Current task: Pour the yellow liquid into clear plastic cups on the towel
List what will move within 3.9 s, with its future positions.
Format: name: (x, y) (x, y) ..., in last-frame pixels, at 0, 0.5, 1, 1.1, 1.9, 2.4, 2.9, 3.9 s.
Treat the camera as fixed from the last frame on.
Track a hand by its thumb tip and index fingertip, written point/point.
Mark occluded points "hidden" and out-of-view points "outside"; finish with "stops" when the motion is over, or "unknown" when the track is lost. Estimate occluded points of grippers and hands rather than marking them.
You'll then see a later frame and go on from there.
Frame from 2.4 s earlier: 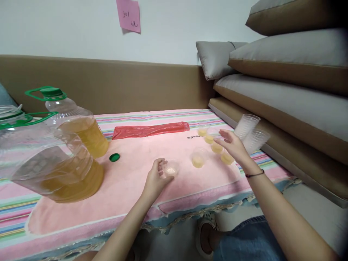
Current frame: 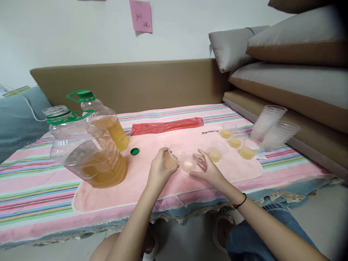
left hand: (177, 165)/(170, 151) (175, 163)/(171, 152) (172, 163)/(171, 150) stops
right hand: (189, 172)/(197, 150) (187, 170)/(193, 155) (188, 168)/(193, 159) stops

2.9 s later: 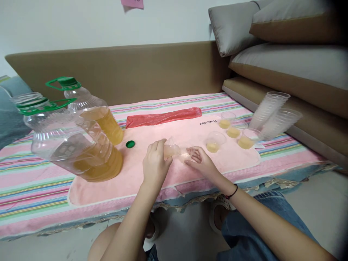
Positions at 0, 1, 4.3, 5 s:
clear plastic cup with yellow liquid: (170, 149) (170, 149) (214, 115) (214, 115)
clear plastic cup with yellow liquid: (214, 143) (214, 143) (214, 143) (207, 121)
left hand: (166, 156)/(166, 141) (167, 156)/(167, 141) (216, 118)/(213, 119) (212, 122)/(209, 107)
right hand: (184, 161)/(190, 151) (184, 161)/(190, 151) (200, 176)/(190, 156) (197, 174)/(188, 155)

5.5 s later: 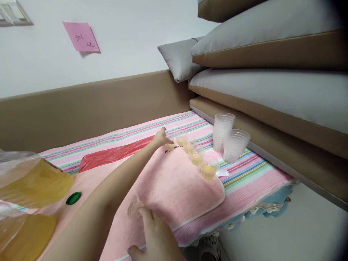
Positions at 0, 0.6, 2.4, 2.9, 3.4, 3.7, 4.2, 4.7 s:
left hand: (175, 145)/(167, 130) (176, 144)/(167, 131) (169, 149)/(162, 131) (168, 142)/(164, 137) (114, 180)/(111, 188) outside outside outside
right hand: (135, 252)/(136, 211) (136, 253)/(134, 215) (145, 248)/(142, 206) (145, 246)/(142, 204) (150, 225)/(152, 194) (144, 225)/(152, 195) outside/(29, 221) outside

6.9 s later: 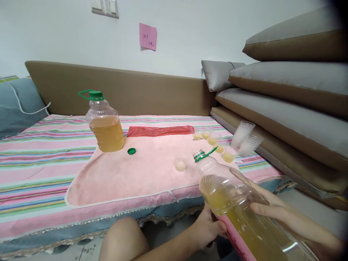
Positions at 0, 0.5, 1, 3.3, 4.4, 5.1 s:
large uncapped plastic bottle with green handle: (242, 210) (235, 208) (238, 208) (236, 203) (234, 201) (235, 200)
left hand: (225, 229)/(226, 197) (216, 219)/(224, 199) (215, 213)/(221, 191) (209, 204)/(222, 193) (208, 202)/(222, 191) (208, 199)/(220, 190)
right hand: (245, 200)/(232, 171) (232, 190)/(220, 166) (230, 186)/(220, 166) unknown

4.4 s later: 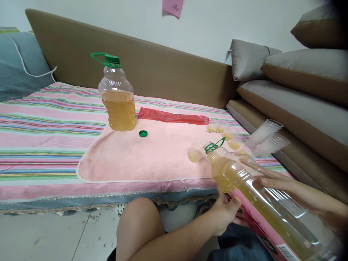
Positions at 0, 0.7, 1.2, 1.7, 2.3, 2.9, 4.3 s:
large uncapped plastic bottle with green handle: (262, 202) (262, 201) (254, 194) (213, 166) (143, 131) (123, 130) (111, 130)
left hand: (236, 199)/(240, 188) (235, 196)/(239, 186) (232, 188)/(228, 164) (184, 183)/(186, 152) (102, 149)/(100, 147) (105, 153)/(97, 156) (197, 158)/(191, 149)
right hand: (253, 177)/(237, 163) (254, 176)/(240, 165) (256, 169)/(246, 145) (225, 172)/(223, 128) (133, 144)/(158, 107) (110, 138)/(134, 108) (209, 151)/(206, 152)

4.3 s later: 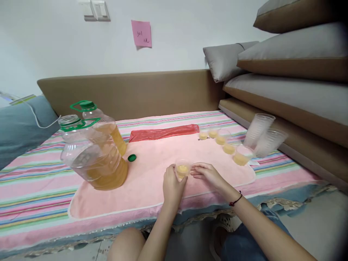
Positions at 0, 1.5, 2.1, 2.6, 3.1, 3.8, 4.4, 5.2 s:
clear plastic cup: (183, 170) (209, 139) (210, 138) (211, 139) (210, 138) (220, 133) stops
left hand: (184, 176)/(178, 166) (212, 143)/(207, 137) (214, 143)/(208, 138) (215, 143)/(208, 138) (214, 144)/(207, 137) (267, 130)/(266, 125) (262, 130)/(263, 123) (269, 130)/(269, 121)
right hand: (192, 167)/(192, 168) (205, 163)/(202, 164) (201, 167)/(199, 166) (201, 166)/(199, 166) (202, 166)/(201, 165) (221, 158)/(217, 160) (293, 134)/(297, 128) (292, 136)/(302, 124)

